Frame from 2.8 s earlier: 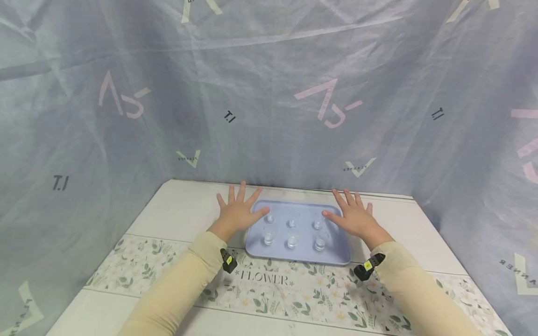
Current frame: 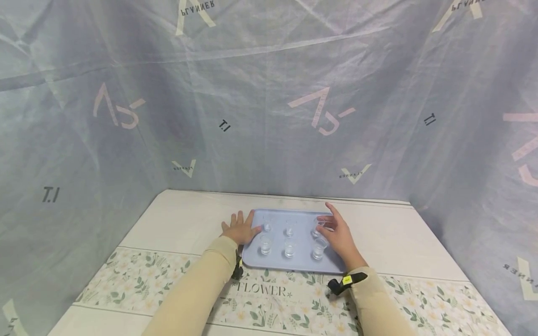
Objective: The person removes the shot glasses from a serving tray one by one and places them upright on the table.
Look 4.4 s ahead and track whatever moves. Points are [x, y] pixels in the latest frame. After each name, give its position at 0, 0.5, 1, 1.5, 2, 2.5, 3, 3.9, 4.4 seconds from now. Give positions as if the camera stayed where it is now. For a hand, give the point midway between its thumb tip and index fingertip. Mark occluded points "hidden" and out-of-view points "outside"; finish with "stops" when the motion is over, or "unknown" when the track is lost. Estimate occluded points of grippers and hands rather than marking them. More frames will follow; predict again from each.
clear shot glass: [317, 230] [324, 226] [340, 222] [349, 220] [353, 226] stops
right hand: [323, 216] [331, 209] [346, 206] [355, 207] [361, 212] [359, 216] [359, 215] [334, 224] [322, 237]

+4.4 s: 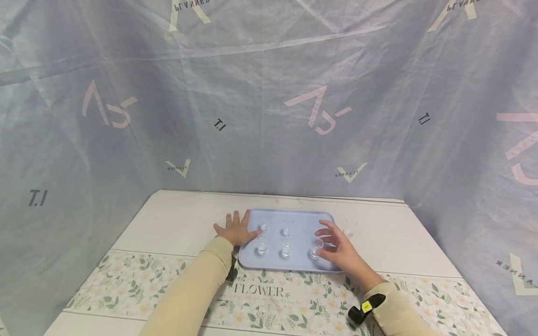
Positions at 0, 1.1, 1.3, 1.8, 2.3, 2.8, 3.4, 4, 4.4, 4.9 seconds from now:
clear shot glass: [315, 250] [320, 247] [327, 241] [339, 231] [349, 221] [357, 218] [365, 215] [368, 217] [367, 221] [366, 227]
right hand: [319, 237] [322, 233] [327, 228] [341, 218] [353, 210] [361, 206] [369, 203] [373, 206] [373, 211] [371, 215]

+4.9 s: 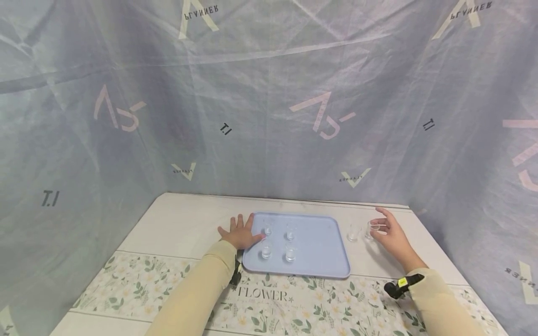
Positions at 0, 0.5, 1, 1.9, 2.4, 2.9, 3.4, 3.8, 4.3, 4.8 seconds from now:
right hand: [375, 220] [375, 222] [376, 223] [371, 211] [348, 202] [329, 205] [314, 212] [305, 218] [297, 220] [295, 220]

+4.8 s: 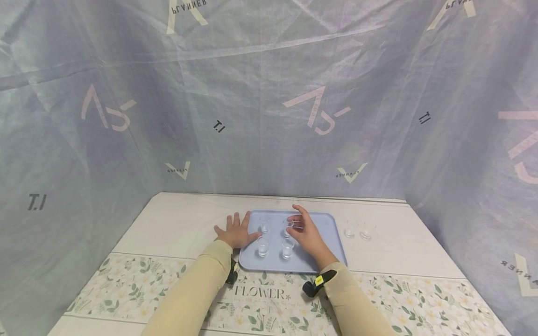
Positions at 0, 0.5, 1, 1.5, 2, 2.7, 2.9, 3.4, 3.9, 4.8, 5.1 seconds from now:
clear shot glass: [288, 230] [290, 230] [300, 229] [316, 231] [330, 235] [350, 238] [352, 239] [353, 242] stops
right hand: [291, 218] [293, 216] [302, 214] [318, 216] [334, 219] [356, 224] [358, 225] [359, 227] [360, 230] [359, 231] [363, 223]

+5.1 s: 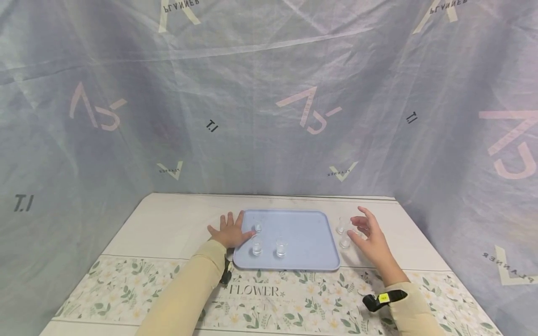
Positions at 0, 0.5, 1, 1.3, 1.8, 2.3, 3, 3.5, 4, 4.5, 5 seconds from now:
clear shot glass: [281, 248] [281, 248] [281, 248] [281, 248] [281, 248] [282, 247] [291, 237] [308, 231] [328, 228] [348, 224] [360, 224]
right hand: [354, 219] [334, 216] [305, 221] [291, 229] [280, 237] [281, 236] [290, 227] [308, 220] [332, 214] [352, 212] [364, 212]

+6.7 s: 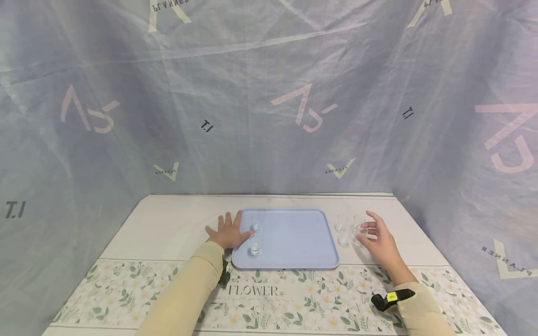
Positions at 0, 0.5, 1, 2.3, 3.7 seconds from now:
right hand: [364, 224] [366, 225] [367, 226] [324, 197] [265, 211]

